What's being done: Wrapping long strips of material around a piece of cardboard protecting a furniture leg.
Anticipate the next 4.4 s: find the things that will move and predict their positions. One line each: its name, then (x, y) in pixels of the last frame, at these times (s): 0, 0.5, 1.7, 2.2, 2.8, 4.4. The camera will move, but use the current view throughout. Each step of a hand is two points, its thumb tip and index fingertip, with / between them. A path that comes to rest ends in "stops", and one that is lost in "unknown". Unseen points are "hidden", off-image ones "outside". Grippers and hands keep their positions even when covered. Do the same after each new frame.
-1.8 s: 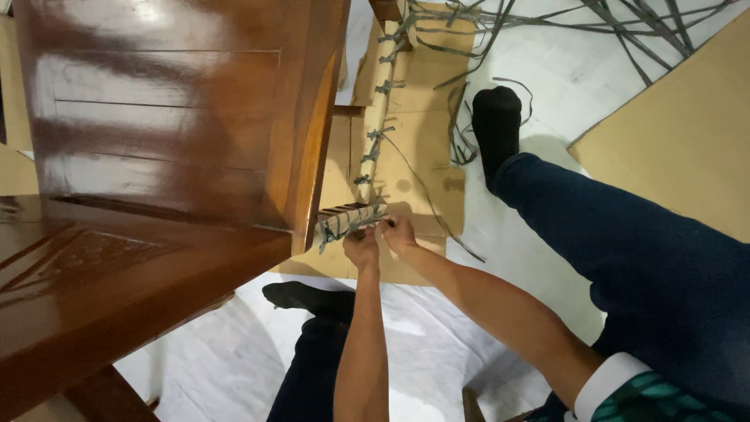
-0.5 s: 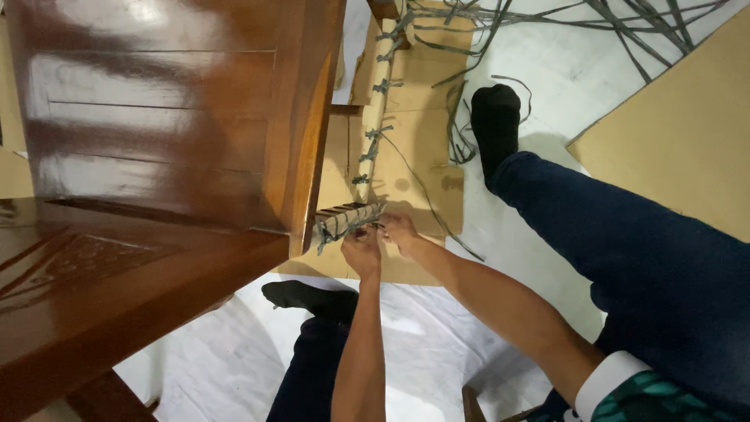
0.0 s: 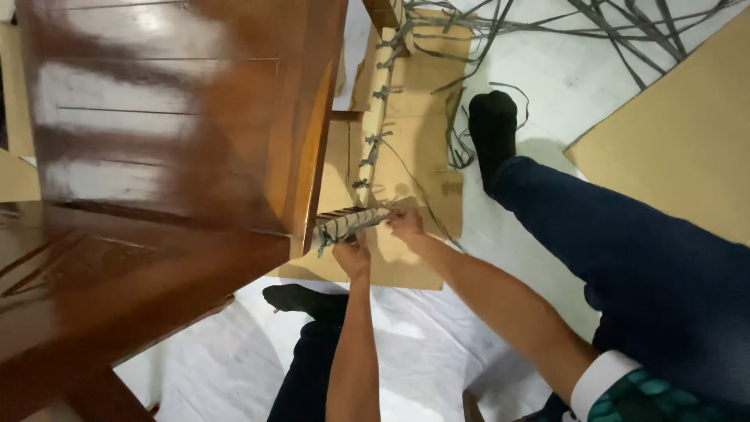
polished wooden chair: (187, 182) (187, 182) (142, 153) (110, 194) (133, 198) (131, 195)
short dark tying strip: (373, 222) outside stops
left hand: (358, 232)/(360, 243) (248, 269)/(225, 269) outside outside outside outside/(16, 270)
right hand: (390, 212)/(389, 219) (369, 140)/(373, 135) (271, 259)/(257, 210) (302, 196)/(312, 168) (329, 111)/(294, 35) (338, 126)/(325, 82)

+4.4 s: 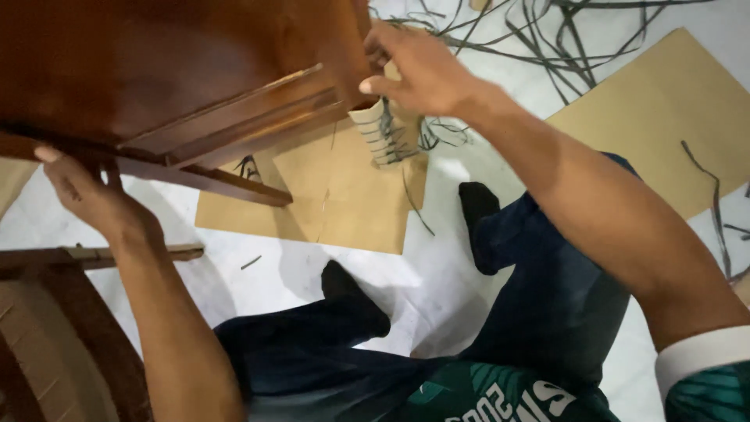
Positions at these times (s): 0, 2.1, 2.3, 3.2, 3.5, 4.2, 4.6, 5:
polished wooden chair: (205, 88) (212, 89) (184, 93) (227, 81) (227, 94) (216, 101) (224, 97) (221, 75)
narrow folded cardboard piece: (479, 5) outside outside (408, 172) (403, 153) (414, 126) (393, 153) (332, 229)
long dark strip: hidden (556, 14) outside (407, 156) (407, 135) (414, 98) (401, 114) (325, 214)
left hand: (43, 160)/(67, 130) (73, 183)/(72, 163) (93, 185)/(92, 162) (53, 161)/(82, 121) (49, 171)/(59, 121) (80, 172)/(96, 124) (148, 171)/(134, 166) (333, 222)/(321, 211)
right hand: (372, 87)/(373, 52) outside outside (359, 84)/(387, 25) (365, 67)/(379, 12) (372, 24)/(398, 15) (369, 26)/(397, 11) (271, 171)/(298, 165)

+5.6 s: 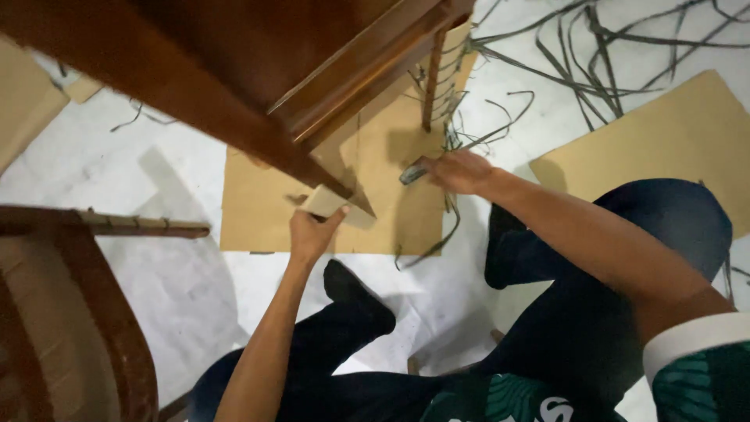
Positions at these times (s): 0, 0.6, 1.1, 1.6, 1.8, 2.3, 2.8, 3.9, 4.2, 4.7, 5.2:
narrow folded cardboard piece: (336, 207) (347, 170) (362, 162) (368, 158) (364, 155) (342, 183) (430, 161) stops
long dark strip: (417, 171) (456, 181) (616, 127) (695, 63) stops
bunch of short dark strips: hidden hidden hidden hidden hidden (511, 124) (598, 17) (471, 27) outside (402, 21) (345, 23)
left hand: (345, 211)/(326, 206) (313, 200)/(293, 196) (309, 191)/(282, 187) (308, 185)/(291, 187) (314, 197)/(296, 188) (303, 201)/(290, 204) (406, 200)/(391, 184) (494, 147)/(435, 163) (497, 150)/(435, 162) (496, 145)/(441, 161) (506, 142)/(451, 160)
right hand: (430, 178)/(434, 173) (478, 195)/(477, 187) (655, 109)/(663, 111) (588, 131)/(611, 124) (569, 130)/(587, 118) (509, 136)/(510, 122) (588, 43)/(588, 33) (471, 36)/(469, 33) (450, 0)/(450, 1) (398, 12)/(405, 16) (339, 33)/outside

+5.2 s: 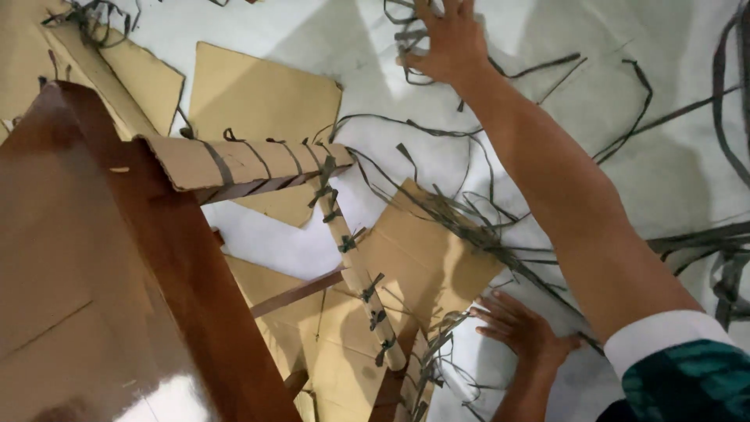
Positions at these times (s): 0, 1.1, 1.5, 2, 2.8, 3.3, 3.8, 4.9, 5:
narrow folded cardboard piece: outside outside outside outside outside outside outside (315, 365) (311, 373)
bunch of short dark strips: (420, 41) (714, 291) outside outside outside outside (425, 373) (442, 421) (442, 421)
left hand: (581, 328)/(497, 293) (578, 322)/(487, 278) (581, 285)/(536, 234) outside (360, 312)/(355, 297) (281, 318)/(287, 309) (281, 392)/(300, 383) (341, 326)/(323, 303) (336, 333)/(316, 308)
right hand: (408, 55)/outside (606, 204)/(610, 215) outside outside outside (457, 353)/(458, 323) (439, 353)/(441, 326) (377, 302)/(385, 293) (376, 308)/(379, 307)

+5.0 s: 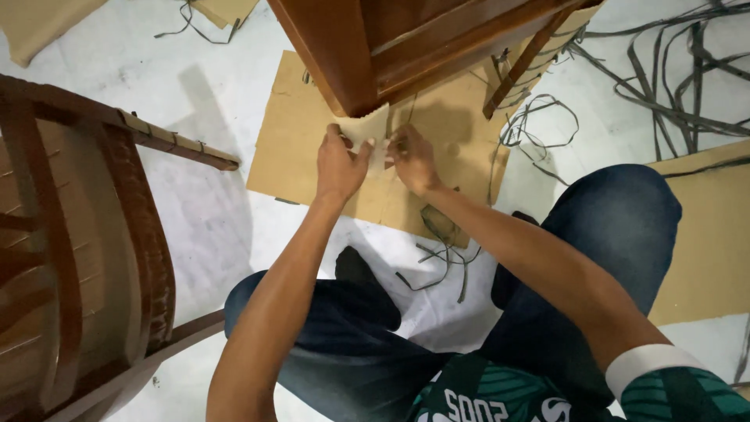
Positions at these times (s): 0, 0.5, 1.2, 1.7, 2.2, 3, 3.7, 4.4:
short dark tying strip: hidden hidden hidden (441, 201) (437, 199) (416, 111) (407, 138) (390, 127)
left hand: (370, 144)/(347, 137) (372, 143)/(352, 134) (365, 139)/(353, 127) (370, 136)/(356, 129) (372, 138)/(353, 122) (381, 127)/(354, 114) (380, 135)/(357, 118) (375, 136)/(342, 117)
right hand: (389, 145)/(394, 140) (384, 137)/(388, 126) (397, 139)/(396, 132) (436, 199)/(442, 206) (435, 200)/(443, 208) (407, 104)/(409, 111) (394, 109)/(393, 110) (392, 109)/(401, 123)

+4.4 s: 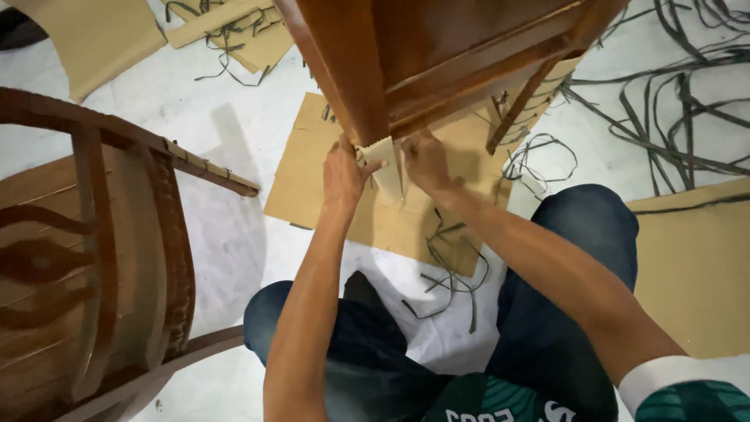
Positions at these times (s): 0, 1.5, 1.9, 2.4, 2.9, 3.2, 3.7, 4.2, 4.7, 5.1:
short dark tying strip: (398, 161) (368, 188) (375, 185) (377, 182) (375, 168) (370, 167) stops
left hand: (385, 168)/(355, 150) (388, 206)/(378, 209) (360, 174)/(361, 176) (367, 174)/(367, 185) (366, 171)/(367, 173) (341, 162)/(341, 165) (334, 157)/(332, 156) (335, 160)/(334, 161) (365, 166)/(363, 168) (358, 168)/(359, 167)
right hand: (400, 144)/(408, 157) (376, 181)/(369, 180) (377, 184)/(375, 186) (377, 178)/(380, 183) (386, 180)/(389, 181) (389, 179)/(389, 179) (403, 167)/(404, 167) (389, 164)/(390, 168) stops

